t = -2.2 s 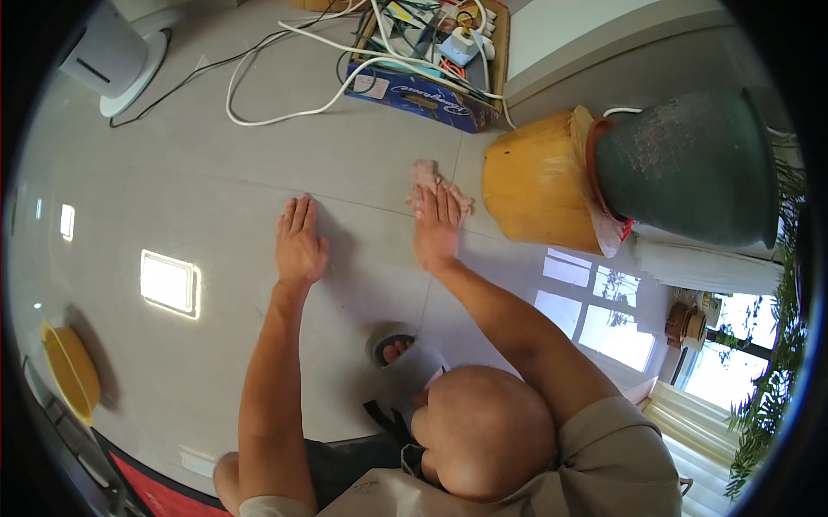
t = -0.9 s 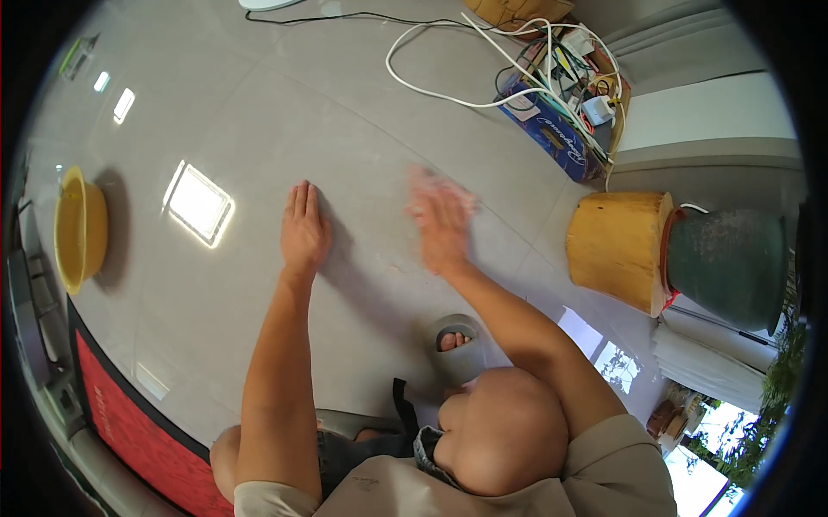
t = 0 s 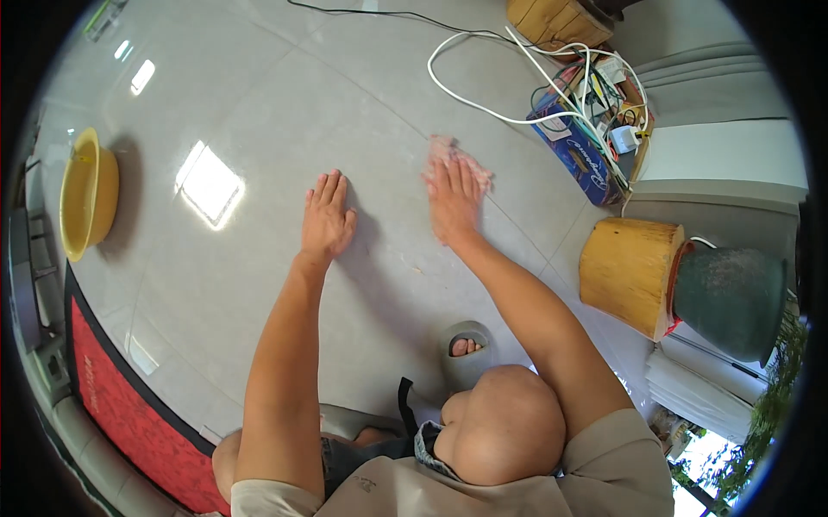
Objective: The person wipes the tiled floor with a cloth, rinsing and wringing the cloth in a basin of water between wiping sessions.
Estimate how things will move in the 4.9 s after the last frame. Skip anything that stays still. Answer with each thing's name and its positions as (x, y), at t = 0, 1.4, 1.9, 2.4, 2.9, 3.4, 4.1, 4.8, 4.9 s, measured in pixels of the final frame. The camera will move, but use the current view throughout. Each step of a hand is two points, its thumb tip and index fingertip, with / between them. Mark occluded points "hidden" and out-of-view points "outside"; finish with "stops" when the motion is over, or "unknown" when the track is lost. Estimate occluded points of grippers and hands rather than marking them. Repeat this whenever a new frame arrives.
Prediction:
pink patterned cloth: (457, 169) (396, 175) (359, 118) (330, 230) (259, 158) (209, 238) (176, 243) (169, 262) (158, 278)
left hand: (347, 206)/(340, 177) (307, 200)/(298, 169) (300, 212)/(294, 170) (269, 247)/(269, 208) (220, 266)/(211, 236) (183, 297)/(164, 284) (190, 296)/(173, 283) (189, 301)/(170, 303) (182, 312)/(168, 318)
right hand: (431, 187)/(440, 160) (383, 204)/(374, 181) (341, 143)/(339, 118) (338, 258)/(315, 239) (247, 187)/(247, 157) (211, 269)/(199, 242) (189, 275)/(173, 253) (185, 284)/(167, 269) (173, 297)/(156, 286)

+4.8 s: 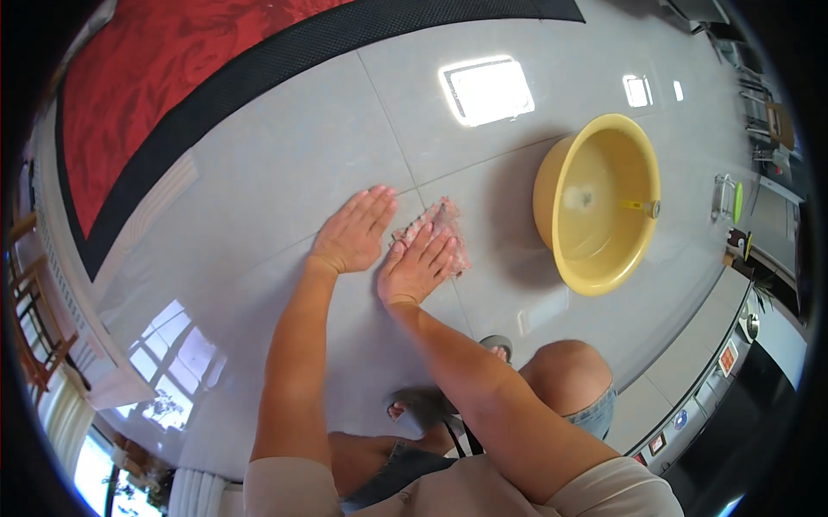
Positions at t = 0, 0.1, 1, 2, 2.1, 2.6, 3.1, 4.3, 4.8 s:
pink patterned cloth: (433, 237) (429, 203) (445, 202) (426, 134) (369, 170) (371, 222) (377, 196) (417, 172) (391, 174)
left hand: (376, 234)/(390, 200) (369, 216)/(375, 182) (359, 201)/(335, 173) (352, 205)/(333, 172) (326, 224)/(311, 190) (305, 298)/(282, 280) (306, 264)/(284, 245) (296, 271)/(277, 251) (258, 304)/(233, 294)
right hand: (397, 241)/(430, 221) (395, 209)/(424, 185) (422, 228)/(426, 204) (405, 154)/(406, 126) (352, 201)/(340, 173) (359, 237)/(347, 208) (369, 212)/(364, 192) (403, 192)/(401, 167) (372, 194)/(376, 163)

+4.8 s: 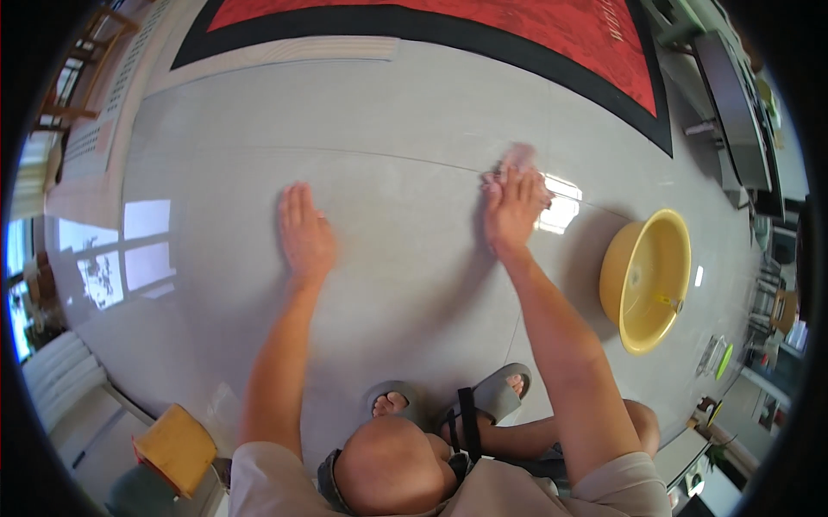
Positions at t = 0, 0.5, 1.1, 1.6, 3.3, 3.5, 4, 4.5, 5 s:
pink patterned cloth: (519, 178) (350, 189) (363, 182) (378, 163) (336, 138) (391, 171) (375, 193) (318, 198) (291, 171)
left hand: (317, 214)/(305, 185) (274, 240)/(252, 224) (286, 243)/(263, 226) (278, 243)/(258, 226) (260, 226)/(232, 227) (256, 228)/(231, 226) (263, 289)/(243, 281) stops
right hand: (495, 184)/(511, 165) (329, 211)/(336, 181) (336, 201)/(355, 168) (358, 191)/(368, 155) (342, 165)/(325, 149) (384, 205)/(377, 174) (362, 222)/(363, 185) (317, 229)/(309, 198) (286, 201)/(276, 172)

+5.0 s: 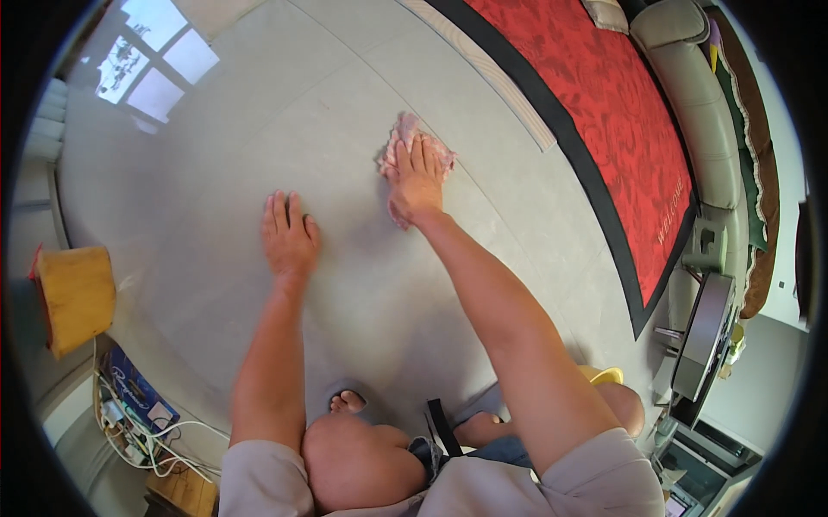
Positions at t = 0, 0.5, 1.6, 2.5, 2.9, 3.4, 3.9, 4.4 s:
pink patterned cloth: (415, 151) (436, 214) (412, 218) (431, 235) (427, 232) (437, 234) (459, 240) (378, 248)
left hand: (304, 215)/(291, 192) (308, 212)/(297, 188) (373, 235)/(368, 198) (327, 239)/(328, 216) (332, 247)/(334, 223) (330, 251)/(333, 227) (321, 255)/(325, 232) (288, 309)/(277, 292)
right hand: (390, 168)/(402, 140) (398, 218)/(431, 195) (445, 212)/(449, 200) (429, 250)/(416, 230) (420, 247)/(414, 221) (429, 249)/(427, 216) (451, 240)/(468, 213) (360, 255)/(395, 221)

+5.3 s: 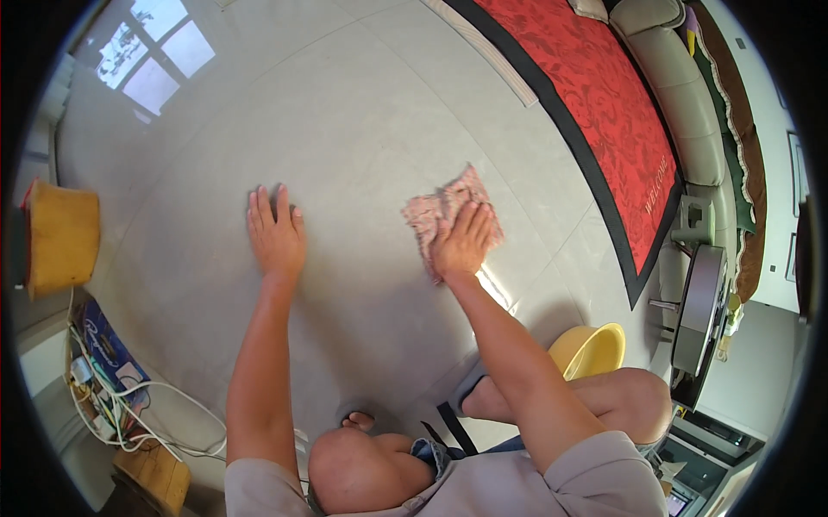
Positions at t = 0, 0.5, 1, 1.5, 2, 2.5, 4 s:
pink patterned cloth: (387, 164) (395, 150) (366, 204) (354, 273) (360, 216) (351, 259) (258, 276)
left hand: (292, 211)/(282, 189) (303, 207)/(289, 184) (273, 236)/(258, 216) (248, 294)/(227, 281) (248, 293)/(232, 276) (244, 311)/(229, 296) (222, 326)/(204, 315)

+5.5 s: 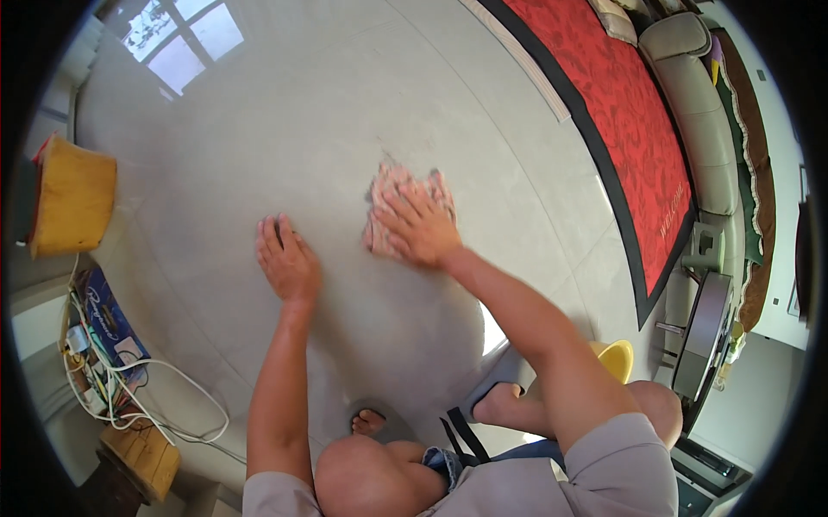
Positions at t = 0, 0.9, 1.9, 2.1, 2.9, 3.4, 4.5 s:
pink patterned cloth: (409, 211) (430, 146) (417, 202) (407, 141) (505, 224) (478, 232) (440, 121)
left hand: (296, 236)/(284, 216) (340, 175)/(326, 152) (334, 176)/(320, 155) (339, 171)/(326, 149) (332, 171)/(322, 150) (328, 199)/(326, 177) (340, 174)/(328, 151)
right hand: (392, 238)/(379, 210) (415, 173)/(409, 144) (401, 230)/(401, 195) (395, 163)/(395, 133) (484, 235)/(508, 219) (469, 265)/(454, 240) (430, 132)/(417, 109)

